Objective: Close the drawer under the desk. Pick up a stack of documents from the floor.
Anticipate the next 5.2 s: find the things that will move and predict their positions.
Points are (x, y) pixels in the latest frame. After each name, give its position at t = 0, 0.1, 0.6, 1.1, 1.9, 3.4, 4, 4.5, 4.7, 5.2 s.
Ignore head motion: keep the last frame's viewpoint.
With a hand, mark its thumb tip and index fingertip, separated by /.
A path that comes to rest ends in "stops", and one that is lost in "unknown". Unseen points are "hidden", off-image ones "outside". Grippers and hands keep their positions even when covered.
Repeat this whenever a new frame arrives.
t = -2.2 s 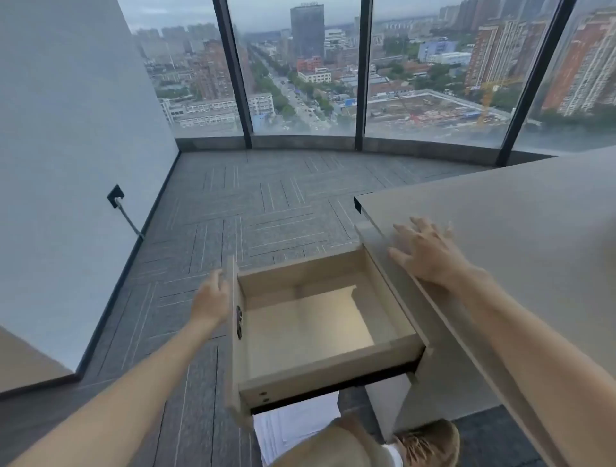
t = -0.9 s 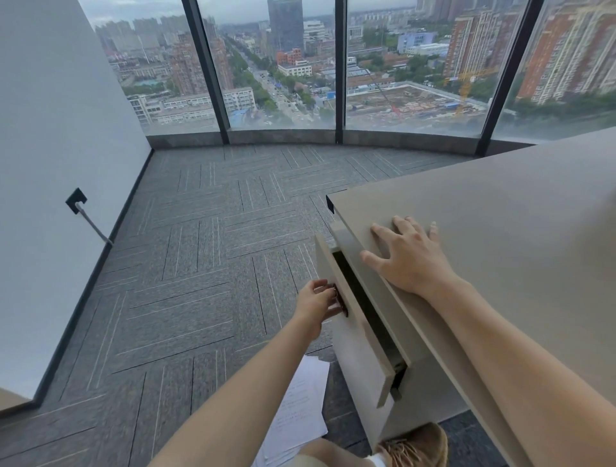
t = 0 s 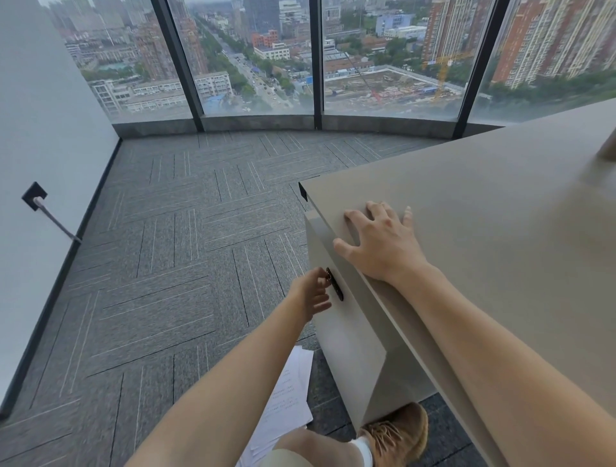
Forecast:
stack of white printed documents: (284, 400) (284, 400) (284, 400) (284, 400) (284, 400) (265, 392) (268, 391) (267, 388) (267, 385) (251, 382)
left hand: (330, 278)/(331, 286) (329, 278)/(332, 286) (318, 272)/(322, 286) (224, 301)/(221, 316) (111, 388)/(90, 400) (230, 413)/(224, 401) (230, 408)/(231, 401) (238, 392)/(240, 401) (246, 378)/(231, 393) (228, 390)/(224, 379)
right hand: (336, 239)/(347, 213) (336, 239)/(348, 214) (335, 241)/(348, 213) (247, 307)/(269, 266) (176, 359)/(196, 324) (276, 391)/(292, 370) (294, 385)/(298, 380) (291, 388)/(292, 388) (289, 391)/(289, 391) (273, 384)/(270, 383)

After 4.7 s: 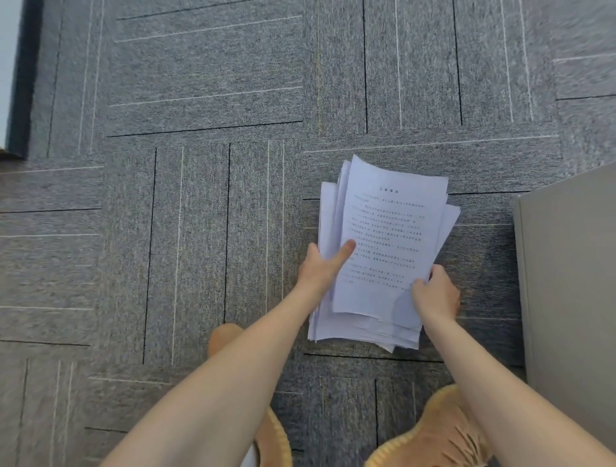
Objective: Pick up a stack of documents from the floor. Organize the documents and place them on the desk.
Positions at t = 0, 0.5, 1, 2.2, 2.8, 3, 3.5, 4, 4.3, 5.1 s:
stack of white printed documents: (381, 252) (362, 248) hidden hidden hidden hidden hidden hidden hidden hidden
left hand: (356, 241)/(317, 241) (319, 252)/(313, 226) unknown
right hand: (421, 280)/(418, 276) (405, 269)/(401, 265) unknown

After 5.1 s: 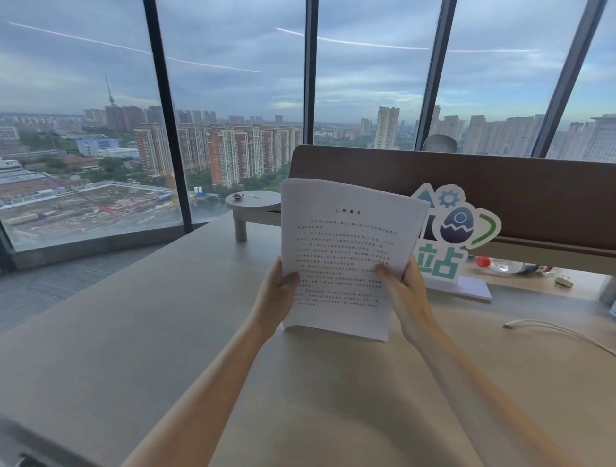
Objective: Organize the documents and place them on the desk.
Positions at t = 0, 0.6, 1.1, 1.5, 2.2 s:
stack of white printed documents: (345, 260) (340, 256) (332, 268) (301, 275) (234, 276)
left hand: (294, 280)/(305, 259) (296, 286)/(298, 269) (284, 289)/(289, 270) (251, 290)/(262, 275) (192, 271)/(197, 270)
right hand: (377, 266)/(383, 247) (372, 280)/(377, 268) (366, 282)/(369, 267) (336, 283)/(337, 265) (268, 272)/(262, 273)

